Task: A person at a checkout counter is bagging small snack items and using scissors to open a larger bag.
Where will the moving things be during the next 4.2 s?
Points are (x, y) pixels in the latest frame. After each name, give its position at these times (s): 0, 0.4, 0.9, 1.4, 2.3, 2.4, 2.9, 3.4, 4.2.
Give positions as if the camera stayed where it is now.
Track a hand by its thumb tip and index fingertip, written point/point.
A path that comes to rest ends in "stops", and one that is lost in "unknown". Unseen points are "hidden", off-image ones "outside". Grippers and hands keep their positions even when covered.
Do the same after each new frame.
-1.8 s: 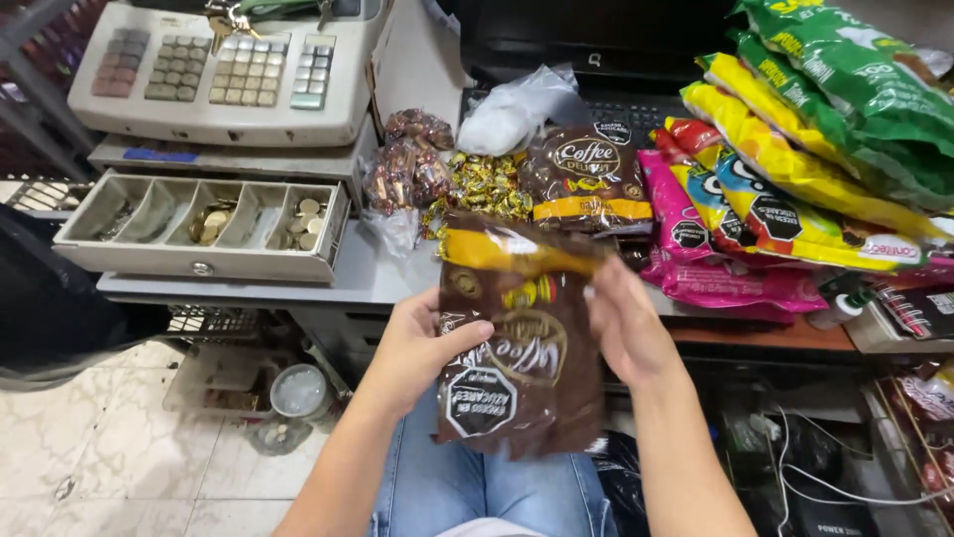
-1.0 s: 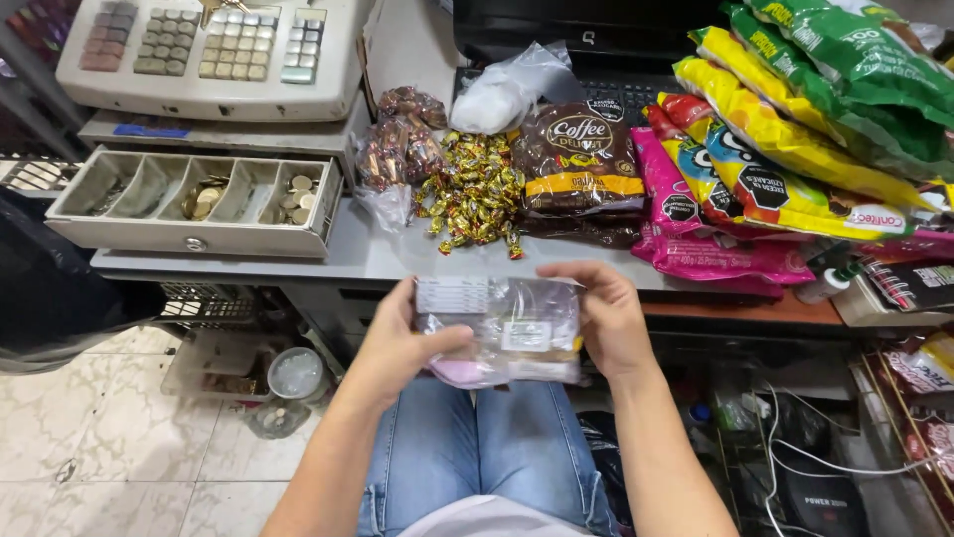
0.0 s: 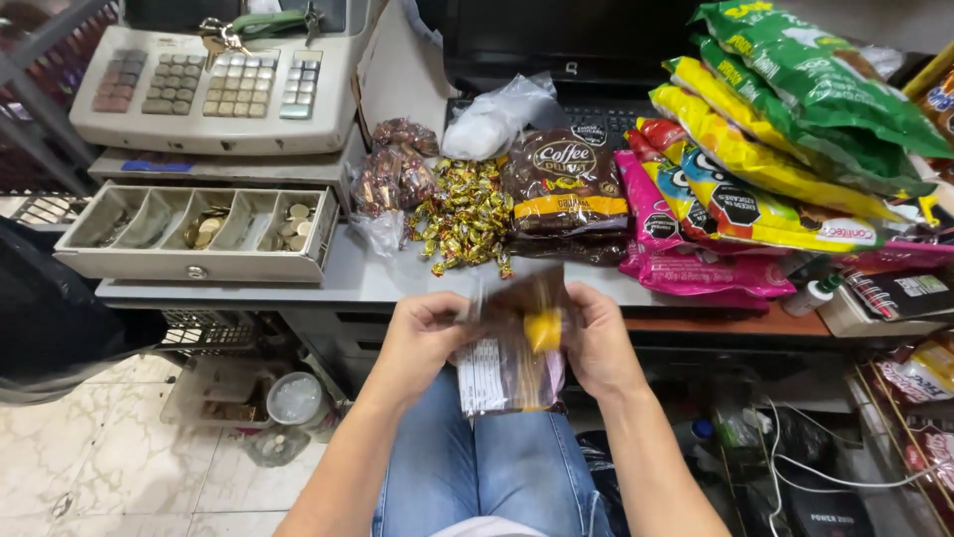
brown Coffee Delight candy bag: (511, 346) (500, 350) (505, 314) (517, 325) outside outside outside hidden hidden
black plastic trash bag: (60, 321) (60, 321) (60, 321) (60, 321) (60, 321) (60, 321) (51, 296) (46, 337) (44, 332)
left hand: (487, 323)/(482, 315) (493, 353)/(490, 320) (519, 347)/(497, 285) (469, 307)/(486, 296) outside outside outside outside outside
right hand: (536, 324)/(547, 296) (550, 347)/(537, 359) (520, 328)/(521, 300) (546, 319)/(546, 318) outside outside outside outside (24, 245)/(31, 242)

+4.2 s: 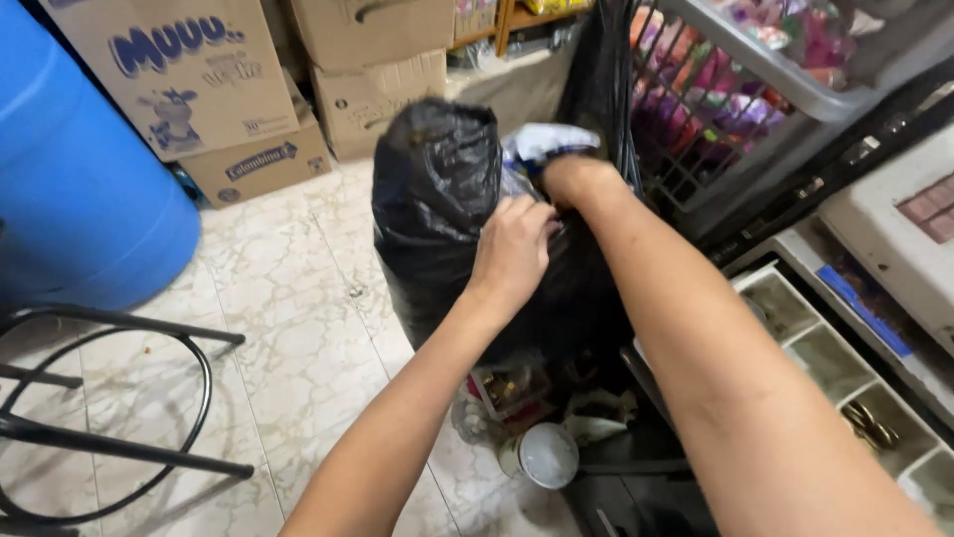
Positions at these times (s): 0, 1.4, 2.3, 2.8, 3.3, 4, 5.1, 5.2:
black plastic trash bag: (484, 239) (500, 219) (677, 403) stops
left hand: (553, 223)/(552, 222) (497, 217)/(498, 217) outside outside outside unknown
right hand: (565, 193)/(562, 187) (501, 169)/(493, 155) unknown

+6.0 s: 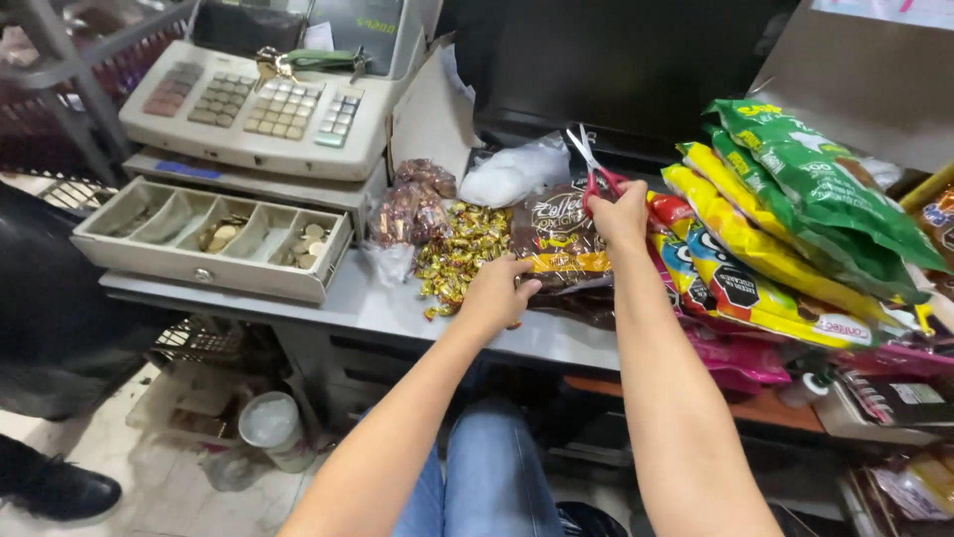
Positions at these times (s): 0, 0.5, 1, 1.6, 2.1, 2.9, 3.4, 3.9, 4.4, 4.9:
brown Coffee Delight candy bag: (560, 236) (534, 205) (538, 248) (520, 258) (495, 253) (497, 262) (487, 259) (482, 260) (476, 265) (473, 266)
red-handled scissors: (595, 170) (599, 128) (637, 150) (609, 137) (579, 155) (654, 198) (622, 208) (610, 210) (590, 216) (572, 217)
left hand: (536, 283)/(530, 267) (501, 164)/(476, 176) (537, 181)/(531, 181) (507, 220)/(504, 188) (488, 202)/(493, 194) (535, 192)/(545, 202) (528, 190)/(537, 186) (523, 191)/(533, 186) (530, 198)/(537, 194) (527, 196)/(537, 193)
right hand: (591, 202)/(617, 192) (573, 175)/(613, 148) (598, 184)/(642, 165) (578, 165)/(634, 141) (562, 186)/(599, 162) (679, 240)/(687, 212) (643, 247)/(641, 222) (635, 242)/(644, 225) (603, 242)/(613, 234) (589, 242)/(600, 240)

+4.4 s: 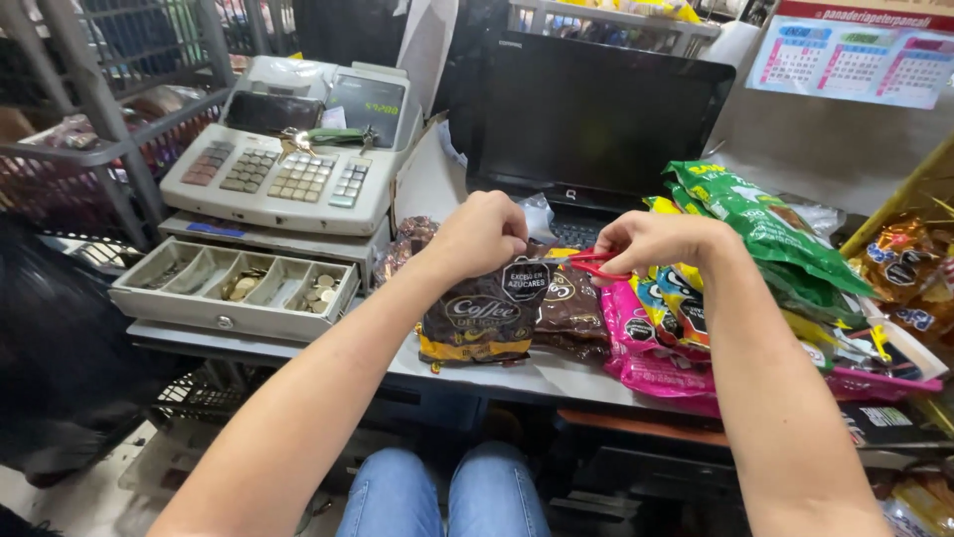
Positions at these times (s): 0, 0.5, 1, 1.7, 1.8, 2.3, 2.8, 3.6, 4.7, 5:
brown Coffee Delight candy bag: (480, 306) (476, 306) (479, 307) (479, 306) (478, 304) (479, 305) (486, 307) (479, 309) (504, 206) (514, 244)
red-handled scissors: (578, 260) (563, 261) (549, 266) (529, 265) (528, 263) (512, 268) (500, 258) (556, 263) hidden hidden
left hand: (525, 245)/(531, 242) (523, 244)/(531, 241) (530, 246)/(537, 242) (460, 264)/(460, 257) (460, 261)/(459, 256) (461, 262)/(459, 256) (479, 256)/(474, 257) (472, 256)/(467, 256) (456, 142)/(447, 153) (467, 197)/(461, 200)
right hand: (591, 281)/(599, 275) (579, 283)/(590, 281) (559, 279)/(560, 276) (544, 280)/(557, 279) (543, 277)/(556, 278) (528, 283)/(538, 285) (513, 275)/(529, 281) (553, 275)/(566, 271) (554, 269)/(499, 253) (539, 276)/(533, 267)

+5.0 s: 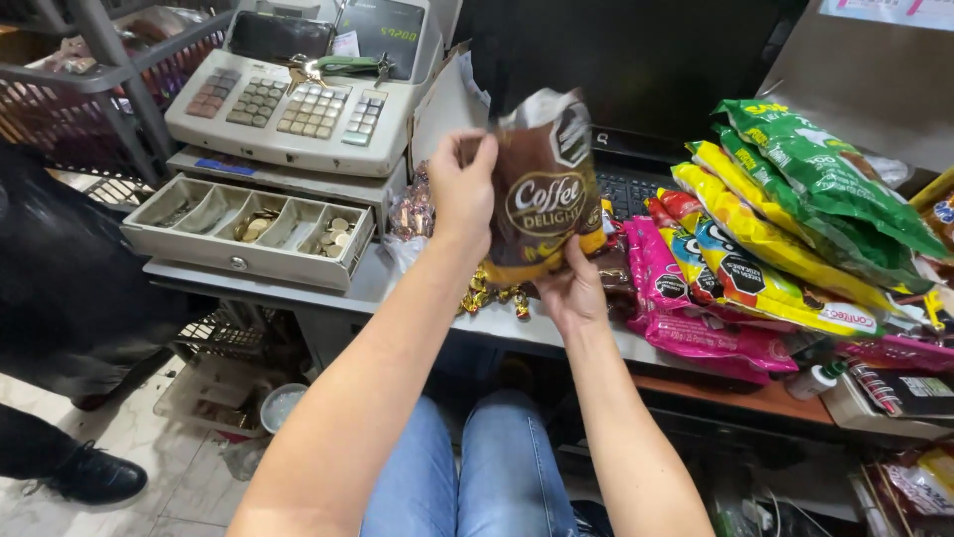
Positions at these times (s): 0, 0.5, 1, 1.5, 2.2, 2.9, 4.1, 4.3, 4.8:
brown Coffee Delight candy bag: (544, 191) (548, 229) (538, 229) (536, 234) (534, 241) (537, 190) (547, 209) (537, 215) (543, 178)
left hand: (496, 135)/(489, 139) (535, 328)/(490, 264) (524, 300)/(485, 261) (557, 331)/(505, 253) (526, 307)/(487, 252) stops
right hand: (570, 227)/(563, 217) (577, 210)/(598, 197) (557, 218)/(605, 175) (573, 213)/(596, 195) (537, 293)/(577, 254) (574, 162)/(561, 173) (514, 244)/(525, 230) (507, 246)/(528, 236) (538, 175)/(545, 187)

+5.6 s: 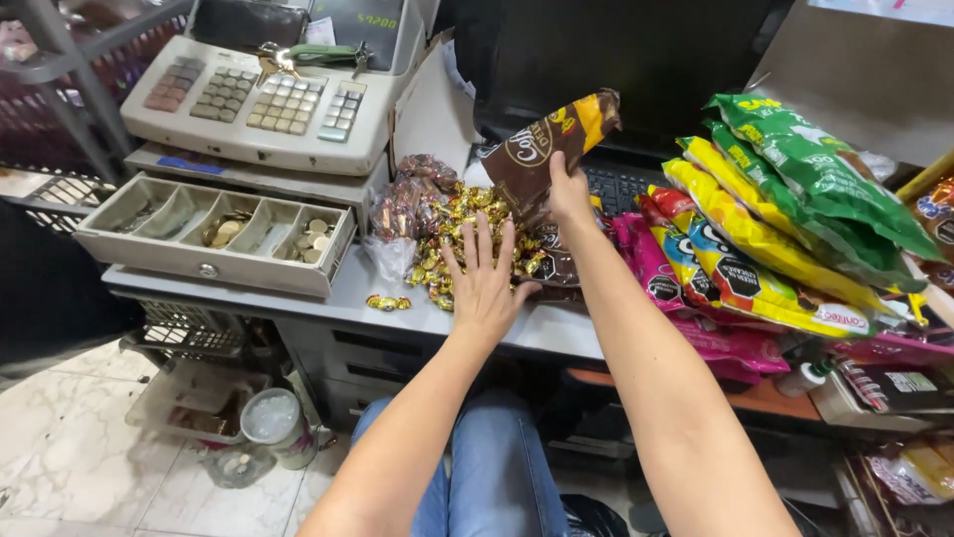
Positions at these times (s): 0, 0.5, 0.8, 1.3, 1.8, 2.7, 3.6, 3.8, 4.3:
brown Coffee Delight candy bag: (547, 152) (556, 115) (549, 113) (550, 118) (563, 144) (512, 295) (483, 362) (490, 372) (511, 382)
pile of gold-wrapped candies: (471, 242) (470, 223) (465, 220) (457, 226) (459, 230) (429, 252) stops
left hand: (537, 284)/(508, 220) (543, 273)/(514, 238) (543, 271)/(514, 235) (556, 304)/(543, 255) (558, 306)/(551, 265) (452, 295)/(456, 306) (442, 347)/(422, 312) (459, 370)/(408, 271) (483, 373)/(485, 365)
right hand: (547, 146)/(552, 160) (557, 120)/(558, 128) (546, 115)/(550, 125) (552, 111)/(552, 120) (578, 127)/(584, 129) (535, 314)/(556, 275) (574, 391)/(567, 296) (526, 375)/(535, 336) (522, 391)/(527, 362)

